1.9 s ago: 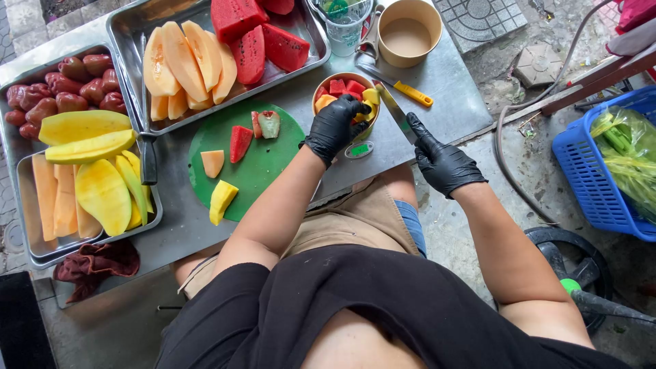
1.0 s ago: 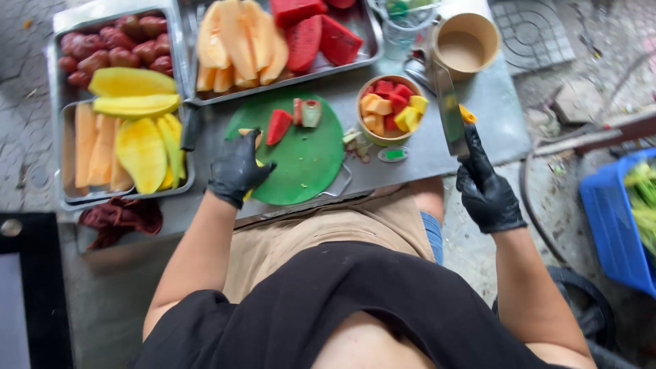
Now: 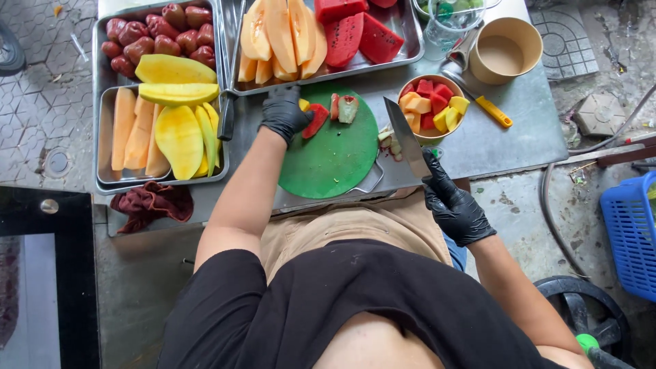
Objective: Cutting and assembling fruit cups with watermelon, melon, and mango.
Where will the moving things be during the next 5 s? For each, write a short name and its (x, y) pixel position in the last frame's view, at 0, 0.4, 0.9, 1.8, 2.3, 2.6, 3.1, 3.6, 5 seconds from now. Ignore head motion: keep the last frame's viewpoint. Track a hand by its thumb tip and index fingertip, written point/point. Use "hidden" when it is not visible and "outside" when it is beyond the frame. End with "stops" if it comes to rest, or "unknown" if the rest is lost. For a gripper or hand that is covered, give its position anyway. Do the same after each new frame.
kitchen knife with black handle: (410, 149) (400, 153) (356, 165) (370, 151) (344, 159) (344, 156) (339, 140) (385, 139) (365, 168)
yellow mango piece: (303, 105) (292, 117) stops
rose apple piece: (347, 109) (357, 111) (334, 154) (327, 150) (343, 142) (349, 143) (357, 149) (391, 122) (418, 129)
left hand: (313, 114)/(297, 85) (355, 119)/(363, 108) (327, 151)/(321, 145) (317, 145)/(321, 136) (340, 156)/(345, 140) (340, 156)/(350, 143) (348, 163)/(353, 152) (386, 132)/(397, 112) (344, 155)/(336, 142)
right hand: (430, 200)/(431, 156) (415, 199)/(415, 170) (381, 196)/(371, 166) (391, 183)/(382, 172) (370, 182)/(365, 150) (365, 178)/(361, 147) (359, 161)/(358, 134) (385, 156)/(380, 141) (384, 197)/(384, 169)

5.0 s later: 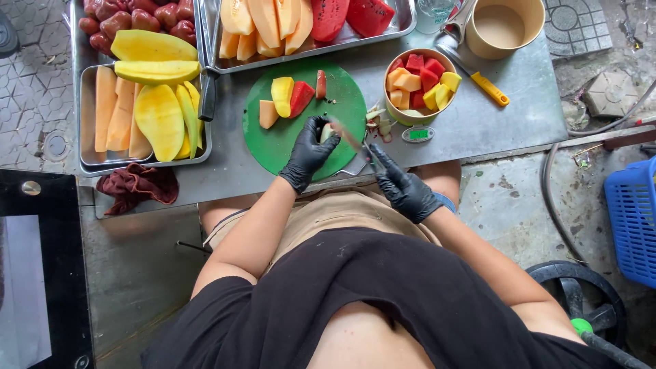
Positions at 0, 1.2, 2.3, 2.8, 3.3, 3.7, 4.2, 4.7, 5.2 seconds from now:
kitchen knife with black handle: (359, 149) (344, 100) (543, 136) (444, 128) (430, 118) (385, 117) (361, 99) (387, 87) (462, 138)
rose apple piece: (329, 133) (339, 129) (404, 96) hidden hidden hidden hidden hidden hidden
rose apple wedge: (321, 84) (321, 84) (321, 84) (333, 82) (360, 95) (371, 96) (364, 103) (336, 122) (421, 89)
left hand: (340, 135)/(332, 122) (343, 142)/(346, 120) (403, 89)/(420, 81) (331, 93)/(325, 80) (337, 80)/(361, 63) (347, 92)/(369, 67) (340, 95)/(354, 73) (326, 113)/(338, 94) (421, 100)/(429, 74)
right hand: (378, 179)/(378, 149) (350, 134)/(347, 106) (510, 169)/(496, 142) (432, 170)/(427, 143) (418, 163)/(415, 127) (385, 158)/(395, 117) (369, 140)/(378, 102) (385, 107)/(378, 97) (446, 167)/(430, 168)

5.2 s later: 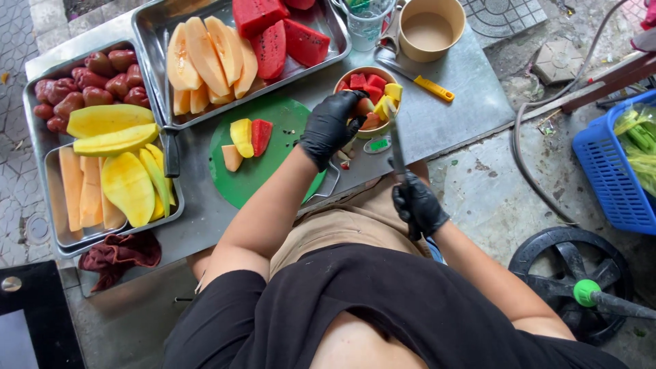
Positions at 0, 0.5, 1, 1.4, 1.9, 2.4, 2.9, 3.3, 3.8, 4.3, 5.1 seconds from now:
kitchen knife with black handle: (396, 149) (444, 128) (437, 120) (416, 113) (408, 105) (408, 105) (408, 105) (408, 105) hidden hidden (412, 116)
small yellow mango chunk: (394, 91) (394, 91) (394, 91) (394, 91) (384, 86) (382, 87) (378, 87) (377, 87) hidden hidden (373, 82)
left hand: (363, 117)/(364, 93) (348, 116)/(344, 97) (347, 115)/(349, 99) (357, 119)/(357, 110) (335, 109)/(328, 83) (343, 119)/(333, 91) (346, 127)/(333, 90) (345, 124)/(331, 88) (336, 110)/(331, 91) (323, 106)/(323, 94) (248, 129)/(242, 115)
right hand: (405, 172)/(393, 175) (447, 151)/(430, 137) (441, 143)/(459, 120) (419, 135)/(432, 106) (393, 87)/(393, 75) (388, 85)/(385, 78) (384, 89)/(377, 79) (383, 90)/(379, 83) (358, 107)/(352, 93) (367, 109)/(365, 104) (425, 130)/(427, 110)

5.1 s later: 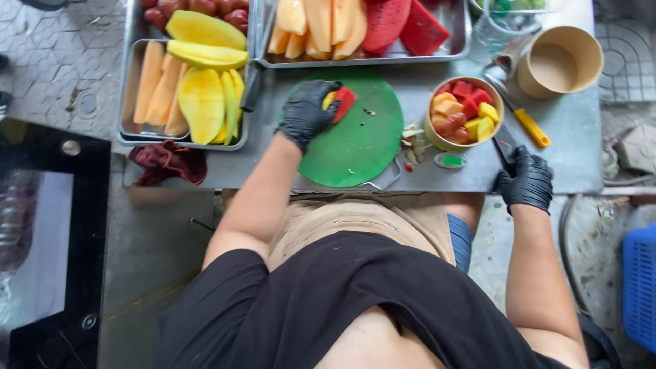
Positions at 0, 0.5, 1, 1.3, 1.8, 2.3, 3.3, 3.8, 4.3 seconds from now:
kitchen knife with black handle: (506, 152) (534, 134) (394, 155) (380, 164) (388, 157) (381, 142) (381, 130) (418, 152) (451, 164)
orange melon piece: (302, 117) (302, 117) (305, 111) (297, 118) (336, 143) (319, 137) (304, 123) stops
red watermelon wedge: (344, 101) (344, 101) (344, 101) (344, 101) (344, 101) (344, 101) (356, 114) (343, 113) (343, 113)
small watermelon chunk: hidden hidden hidden hidden hidden hidden (367, 104) (386, 104) (470, 74)
left hand: (335, 99)/(335, 83) (289, 108)/(285, 86) (317, 127)/(299, 93) (305, 127)/(299, 105) (343, 154)/(336, 122) (329, 141)/(326, 124) (358, 125)/(351, 109) (380, 111)/(395, 101) (469, 84)/(472, 61)
right hand: (504, 168)/(516, 149) (518, 167)/(521, 161) (411, 188)/(416, 151) (397, 194)/(393, 159) (406, 190)/(400, 171) (402, 176)/(397, 142) (398, 152)/(384, 120) (426, 178)/(433, 144) (453, 206)/(470, 171)

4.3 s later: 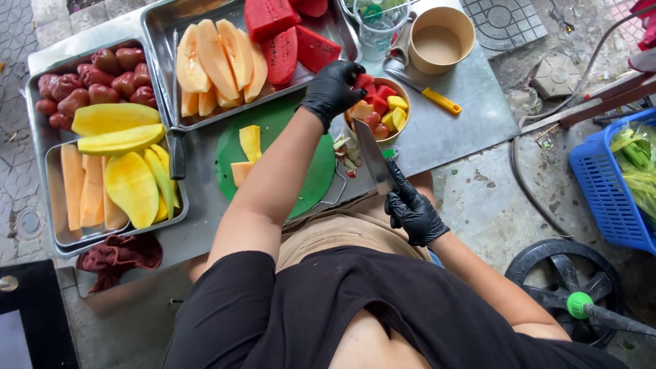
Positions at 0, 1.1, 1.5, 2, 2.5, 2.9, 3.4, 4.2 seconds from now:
kitchen knife with black handle: (376, 164) (285, 149) (294, 134) stops
small watermelon chunk: (363, 81) (352, 90) stops
green grape: hidden hidden hidden hidden outside outside (388, 122) (374, 108)
green grape: hidden hidden hidden hidden hidden outside (414, 127) (385, 118)
left hand: (364, 90)/(359, 70) (222, 153)/(214, 133) (197, 171)/(189, 157) (200, 169)/(189, 152) (202, 174)/(193, 160) (219, 159)/(208, 142) (259, 161)/(251, 136) (348, 131)/(349, 116)
right hand: (390, 201)/(393, 165) (317, 170)/(306, 155) outside outside outside outside (387, 126)/(385, 108) (376, 132)/(379, 111)

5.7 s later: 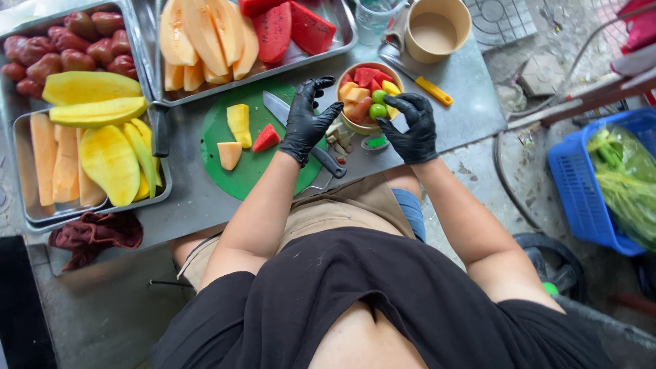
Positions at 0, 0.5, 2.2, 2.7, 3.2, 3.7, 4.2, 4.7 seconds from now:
clear plastic lid: outside outside hidden (356, 118) (385, 66) (371, 74) (383, 73) (384, 73)
left hand: (341, 110)/(331, 83) (197, 151)/(177, 130) (272, 120)/(294, 109) (348, 129)/(357, 127) (347, 68)/(345, 58) (354, 73)/(353, 65) (370, 70)/(365, 62) (371, 69)/(369, 65)
right hand: (380, 121)/(387, 103) outside unknown

